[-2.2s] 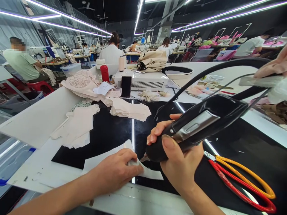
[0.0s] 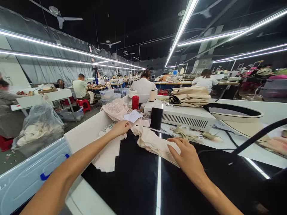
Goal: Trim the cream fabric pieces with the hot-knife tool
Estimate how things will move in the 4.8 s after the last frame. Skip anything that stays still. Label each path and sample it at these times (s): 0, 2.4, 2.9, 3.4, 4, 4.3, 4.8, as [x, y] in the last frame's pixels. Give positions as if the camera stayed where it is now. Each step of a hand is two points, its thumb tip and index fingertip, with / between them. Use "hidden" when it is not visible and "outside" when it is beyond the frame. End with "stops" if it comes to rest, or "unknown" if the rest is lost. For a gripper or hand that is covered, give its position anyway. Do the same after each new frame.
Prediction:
cream fabric piece: [156, 145] [162, 148] stops
cream fabric piece: hidden [147, 196] [175, 197] [164, 189] [151, 202] [146, 206] [150, 197]
left hand: [133, 130]/[130, 127] [156, 178]/[147, 183] [173, 203]/[162, 194] outside/[167, 214] [144, 214]/[138, 211] [118, 182]/[115, 191] [126, 163]/[132, 166]

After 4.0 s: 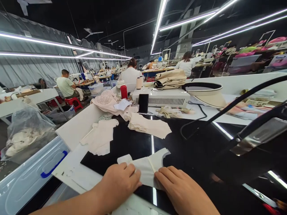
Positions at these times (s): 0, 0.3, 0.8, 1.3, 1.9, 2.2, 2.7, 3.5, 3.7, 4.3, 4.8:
black hot-knife tool: [256, 146] [256, 146] [256, 146] [256, 146] [259, 136] [256, 162] [231, 159] [233, 164] [232, 164] [227, 163] [227, 163]
cream fabric piece: [143, 169] [140, 172] [143, 166] [144, 163] stops
left hand: [140, 179]/[135, 177] [116, 161]/[115, 169] [121, 146]/[127, 147] [159, 190]/[158, 190] [159, 187]/[159, 199] [158, 188]/[163, 196] [161, 191]/[167, 196] [165, 187]/[170, 195] [163, 188]/[168, 200] [161, 192]/[167, 200] [160, 190]/[166, 198]
right hand: [171, 179]/[157, 181] [175, 190]/[158, 187] [174, 184]/[160, 182] [240, 169]/outside [198, 137]/[221, 129] [200, 161]/[212, 151] [193, 162]/[208, 140] [194, 170]/[210, 144] [194, 169]/[210, 144] stops

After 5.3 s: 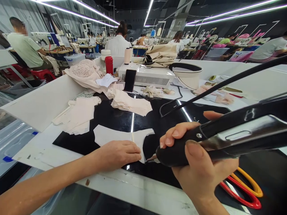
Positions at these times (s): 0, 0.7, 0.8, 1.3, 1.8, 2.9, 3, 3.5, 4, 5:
black hot-knife tool: [233, 134] [229, 132] [234, 134] [227, 134] [281, 132] [216, 115] [214, 114] [215, 114] [219, 114] [220, 116]
cream fabric piece: [123, 137] [125, 137] [125, 137] [125, 137] [125, 148] [117, 150] stops
left hand: [136, 156]/[140, 161] [138, 156]/[142, 161] [138, 156]/[142, 161] [135, 155]/[143, 158] [131, 166]/[140, 172] [152, 146]/[149, 156] [153, 145]/[150, 154] [152, 144]/[148, 152] [153, 145]/[150, 153] [155, 147]/[151, 154]
right hand: [184, 136]/[204, 115] [180, 135]/[200, 113] [182, 136]/[202, 114] [179, 137]/[198, 115] [206, 128]/[227, 116] [179, 116]/[195, 115] [179, 117]/[196, 115] [180, 117]/[198, 115] [183, 117]/[202, 114] [183, 119]/[198, 117]

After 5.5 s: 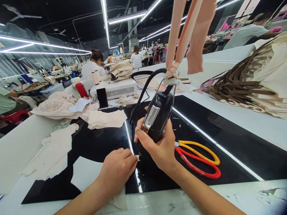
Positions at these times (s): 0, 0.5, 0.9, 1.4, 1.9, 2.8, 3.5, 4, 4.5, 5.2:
black hot-knife tool: [157, 118] [158, 118] [158, 118] [154, 115] [147, 116] [154, 120] [157, 118] [162, 125] [167, 134] [164, 136]
cream fabric piece: [98, 174] [100, 167] [109, 168] [107, 171] [108, 171] [106, 171] [106, 171] [108, 169] [108, 163] [112, 163]
left hand: [134, 155]/[134, 163] [133, 158]/[130, 162] [124, 159]/[124, 165] [122, 161]/[125, 167] [123, 161]/[126, 167] [122, 160]/[125, 166] [121, 160]/[126, 164] [114, 167]/[122, 175] [116, 169]/[123, 173] outside/[136, 171]
right hand: [134, 127]/[144, 122] [136, 124]/[144, 120] [136, 125]/[148, 115] [131, 122]/[144, 115] [126, 124]/[139, 116] [130, 129]/[142, 114] [134, 127]/[146, 115] [135, 135]/[150, 121] [134, 145]/[151, 125] [133, 144]/[149, 124]

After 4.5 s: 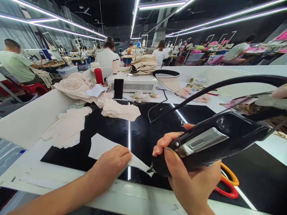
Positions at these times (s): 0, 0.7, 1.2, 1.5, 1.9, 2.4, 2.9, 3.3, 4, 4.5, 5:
black hot-knife tool: [209, 142] [205, 143] [187, 128] [184, 123] [182, 119] [174, 117] [166, 116] [186, 110] [211, 135] [205, 137] [206, 139]
cream fabric piece: [114, 150] [117, 152] [118, 151] [118, 151] [118, 150] [119, 150] [119, 150] [122, 151] [123, 157] [119, 161] [117, 162]
left hand: [121, 158]/[127, 164] [142, 208]/[141, 165] [143, 209]/[142, 166] [144, 210]/[141, 167] [145, 210]/[141, 167] [145, 208]/[142, 167] [145, 201]/[141, 165] [108, 160]/[125, 157] [122, 163]/[126, 163] [120, 164]/[122, 173] [137, 175]/[142, 176]
right hand: [158, 142]/[185, 128] [162, 141]/[183, 126] [150, 130]/[171, 117] [149, 125]/[170, 113] [149, 122]/[168, 110] [145, 119]/[162, 108] [139, 119]/[154, 111] [153, 114]/[168, 109] [169, 139]/[186, 120] [165, 141]/[182, 122] [165, 142]/[182, 123]

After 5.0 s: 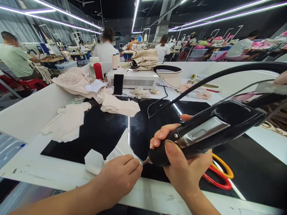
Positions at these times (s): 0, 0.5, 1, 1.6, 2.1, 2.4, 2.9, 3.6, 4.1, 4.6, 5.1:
black hot-knife tool: [205, 133] [206, 133] [193, 124] [185, 118] [183, 123] [183, 123] [183, 124] [178, 115] [178, 116] stops
cream fabric piece: [116, 156] [115, 155] [115, 154] [116, 154] [117, 156] [118, 158] [118, 161] [117, 162] [118, 166] [117, 172] [118, 172]
left hand: [135, 168]/[140, 169] [135, 165]/[140, 163] [136, 166]/[141, 162] [137, 167]/[140, 162] [136, 171]/[136, 160] [134, 169]/[134, 157] [130, 169]/[133, 157] [131, 170]/[135, 158] [136, 183]/[138, 162] [128, 149]/[134, 151] [125, 150]/[129, 151]
right hand: [164, 135]/[182, 117] [164, 136]/[182, 118] [158, 127]/[175, 112] [150, 121]/[169, 108] [151, 126]/[166, 112] [150, 126]/[166, 112] [150, 127]/[166, 112] [146, 118]/[164, 107] [145, 119]/[163, 107] [145, 121]/[163, 108] [145, 122]/[163, 109]

